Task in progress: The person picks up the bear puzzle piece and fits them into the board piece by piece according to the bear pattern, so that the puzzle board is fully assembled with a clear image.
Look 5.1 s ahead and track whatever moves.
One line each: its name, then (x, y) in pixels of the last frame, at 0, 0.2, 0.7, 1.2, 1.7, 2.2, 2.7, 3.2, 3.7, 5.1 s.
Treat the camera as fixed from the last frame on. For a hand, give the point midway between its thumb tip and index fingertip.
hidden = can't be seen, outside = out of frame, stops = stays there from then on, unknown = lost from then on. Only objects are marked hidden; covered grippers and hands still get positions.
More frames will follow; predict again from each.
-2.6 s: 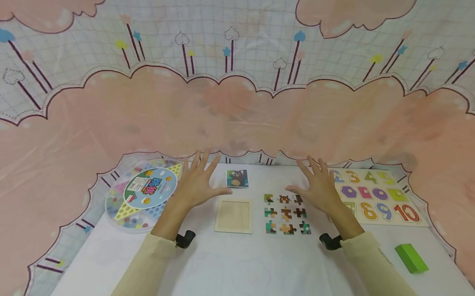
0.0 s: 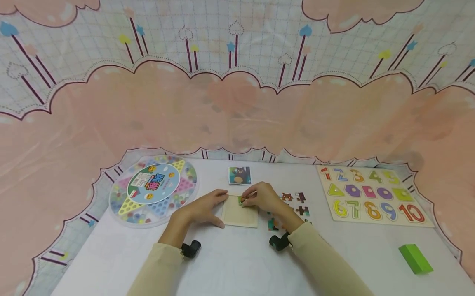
light green corner puzzle piece: (241, 200) (238, 200) (231, 199) stops
bear face puzzle piece: (287, 197) (287, 197) (287, 197) (287, 197) (287, 197) (287, 197) (287, 197) (286, 196) (286, 196) (255, 193)
right hand: (237, 200) (234, 201) (227, 200) (227, 200) (232, 192) (268, 182) (285, 190) (281, 197) (282, 197) (249, 193)

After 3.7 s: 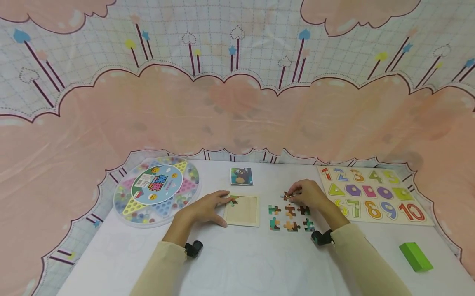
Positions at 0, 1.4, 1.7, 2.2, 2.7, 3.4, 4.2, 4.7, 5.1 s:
bear face puzzle piece: (287, 196) (257, 192) (247, 196) (243, 199) stops
right hand: (283, 197) (251, 193) (241, 197) (237, 200) (237, 201) (238, 201) (239, 199) (266, 182) (292, 185)

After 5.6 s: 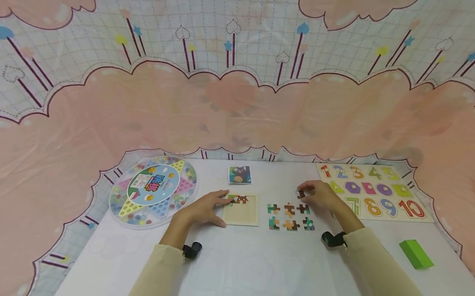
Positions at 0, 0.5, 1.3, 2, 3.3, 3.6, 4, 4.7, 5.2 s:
dark brown and white corner puzzle piece: (301, 194) (302, 194) (298, 189) (266, 194) (251, 199) stops
right hand: (294, 194) (294, 196) (290, 190) (259, 194) (243, 203) (243, 203) (244, 203) (244, 203) (258, 195)

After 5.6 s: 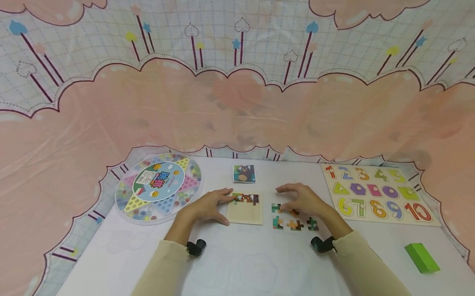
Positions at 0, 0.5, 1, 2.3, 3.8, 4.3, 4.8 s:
teal green edge puzzle piece: (276, 208) (276, 208) (276, 207) (263, 204) (235, 204) stops
right hand: (272, 199) (271, 206) (272, 209) (259, 204) (231, 208) stops

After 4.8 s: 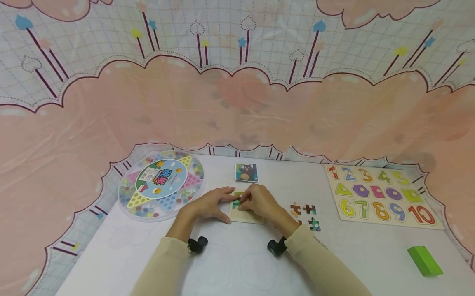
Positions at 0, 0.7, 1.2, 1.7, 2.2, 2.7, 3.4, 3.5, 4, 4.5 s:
brown bear belly puzzle piece: hidden hidden (295, 209) (295, 209) (296, 207) (295, 208) (295, 208) (295, 207) (288, 203) (267, 198)
right hand: (235, 206) (244, 195) (270, 193) (286, 203) (288, 209) (287, 210) (287, 211) (287, 211) (281, 204) (261, 198)

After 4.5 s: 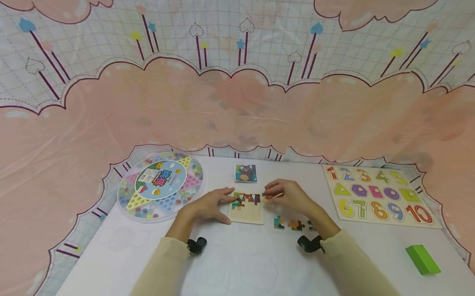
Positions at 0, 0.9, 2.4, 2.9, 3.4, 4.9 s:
brown bear belly puzzle piece: (266, 198) (244, 204) stops
right hand: (261, 198) (238, 206) (239, 208) (239, 207) (265, 193) (302, 210)

